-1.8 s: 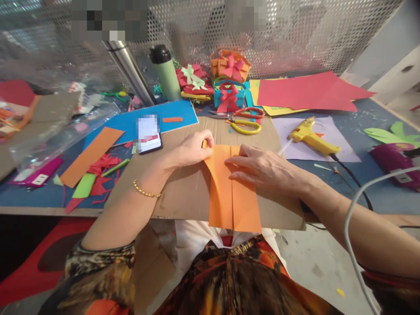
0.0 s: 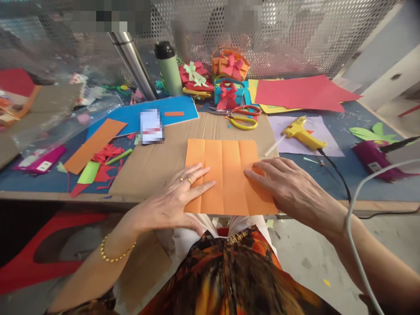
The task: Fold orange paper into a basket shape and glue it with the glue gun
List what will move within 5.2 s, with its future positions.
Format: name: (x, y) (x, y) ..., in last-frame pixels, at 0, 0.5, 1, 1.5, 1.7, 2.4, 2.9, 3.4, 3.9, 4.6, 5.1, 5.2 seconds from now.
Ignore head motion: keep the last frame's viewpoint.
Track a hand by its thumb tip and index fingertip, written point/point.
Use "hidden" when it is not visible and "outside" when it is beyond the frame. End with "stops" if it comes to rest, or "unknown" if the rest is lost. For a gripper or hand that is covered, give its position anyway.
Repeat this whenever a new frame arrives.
creased orange paper sheet: (227, 176) (227, 175) (225, 174) (221, 152) (222, 154) (218, 158) stops
left hand: (202, 233)/(215, 184) (192, 185)/(205, 186) (194, 184)/(196, 190) (192, 150)/(183, 159) (191, 153)/(188, 154) (190, 155)/(197, 150) (187, 155)/(192, 149) (187, 154)/(192, 149) (186, 158)/(192, 151) (181, 162)/(188, 151) (182, 156)/(191, 156) (182, 155)/(191, 155)
right hand: (268, 183)/(246, 175) (263, 183)/(247, 174) (265, 180)/(249, 185) (250, 152)/(253, 154) (251, 153)/(252, 137) (249, 158)/(249, 163) (241, 157)/(245, 159) (242, 157)/(246, 161) (241, 160)/(246, 160) stops

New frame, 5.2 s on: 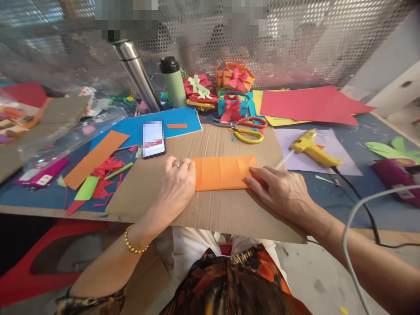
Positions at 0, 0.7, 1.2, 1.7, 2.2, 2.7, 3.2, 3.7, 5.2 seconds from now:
left hand: (185, 171)/(194, 169) (215, 180)/(208, 160) (216, 179)/(208, 167) (222, 183)/(224, 165) (222, 182)/(224, 165) (222, 182)/(224, 165) (222, 183)/(225, 164) (219, 182)/(211, 166) (200, 189)/(198, 187)
right hand: (247, 178)/(253, 177) (247, 181)/(238, 175) (246, 182)/(236, 178) (242, 179)/(235, 169) (240, 201)/(232, 196) (271, 198)/(255, 197) (268, 177)/(253, 173) (230, 189)/(240, 191) (232, 187)/(240, 188)

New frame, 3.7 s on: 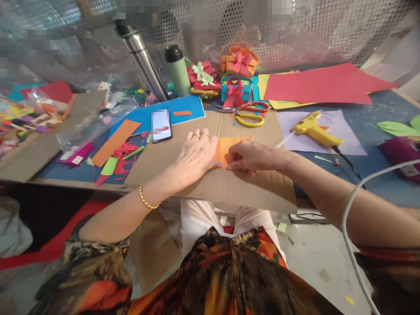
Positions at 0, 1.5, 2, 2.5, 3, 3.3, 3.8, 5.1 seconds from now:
left hand: (218, 161)/(211, 148) (201, 168)/(199, 166) (189, 168)/(185, 167) (185, 157)/(181, 159) (221, 166)/(211, 162) (220, 167)/(212, 163) (219, 165)/(210, 162) (221, 191)/(220, 161)
right hand: (228, 168)/(236, 169) (230, 166)/(237, 167) (229, 167)/(238, 167) (230, 168)/(239, 168) (231, 166)/(239, 168) (244, 167)/(256, 171) (258, 168)/(268, 172) (222, 156)/(228, 159)

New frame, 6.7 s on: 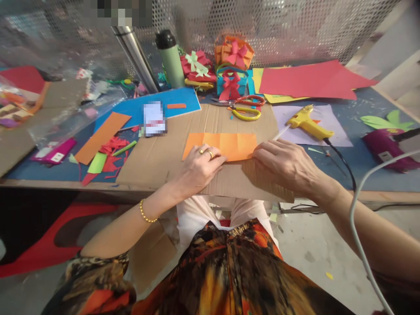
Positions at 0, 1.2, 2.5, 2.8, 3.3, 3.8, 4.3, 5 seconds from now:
creased orange paper sheet: (220, 146) (228, 153) stops
left hand: (222, 163)/(226, 161) (208, 165)/(211, 170) (194, 163)/(192, 166) (194, 163)/(192, 165) (194, 164)/(191, 165) (193, 161)/(190, 165) stops
right hand: (257, 159)/(257, 165) (255, 166)/(250, 168) (257, 162)/(262, 167) (257, 162)/(263, 165) (259, 162)/(261, 164) (258, 161)/(262, 162) (265, 157)/(264, 155) (256, 162)/(245, 165)

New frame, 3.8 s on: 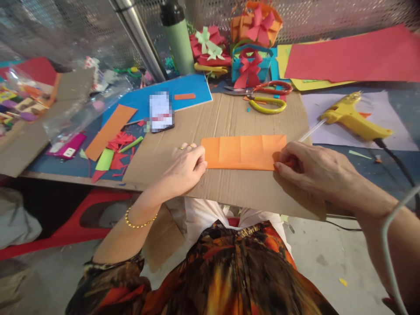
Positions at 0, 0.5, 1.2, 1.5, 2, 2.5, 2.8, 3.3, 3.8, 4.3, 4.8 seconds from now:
left hand: (202, 161)/(199, 167) (200, 161)/(198, 165) (201, 161)/(196, 166) (204, 159)/(211, 158) (202, 171)/(211, 164) (204, 168)/(211, 163) (206, 167)/(209, 164) (200, 173)/(218, 159) (216, 169)/(232, 160) (223, 172)/(232, 161) (224, 171)/(236, 164)
right hand: (278, 164)/(283, 164) (289, 160)/(287, 158) (277, 166)/(262, 169) (272, 167)/(277, 171) (278, 169)/(263, 169) (279, 168)/(263, 168) (274, 168)/(275, 169) (281, 171)/(264, 166) (271, 172)/(272, 174) (272, 171)/(264, 170) (270, 172)/(264, 173)

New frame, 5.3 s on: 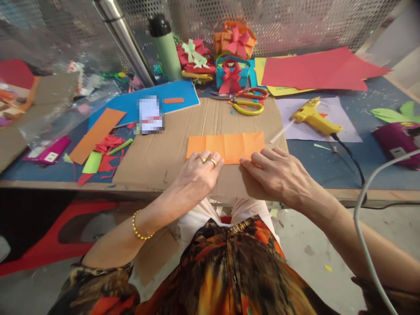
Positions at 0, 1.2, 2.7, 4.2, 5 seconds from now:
left hand: (215, 168)/(220, 162) (216, 163)/(237, 153) (226, 157)/(224, 162) (236, 162)/(248, 161) (239, 164)/(243, 163)
right hand: (252, 168)/(246, 168) (261, 156)/(253, 155) (254, 157)/(264, 161) (255, 178)/(257, 171) (247, 175)/(257, 179)

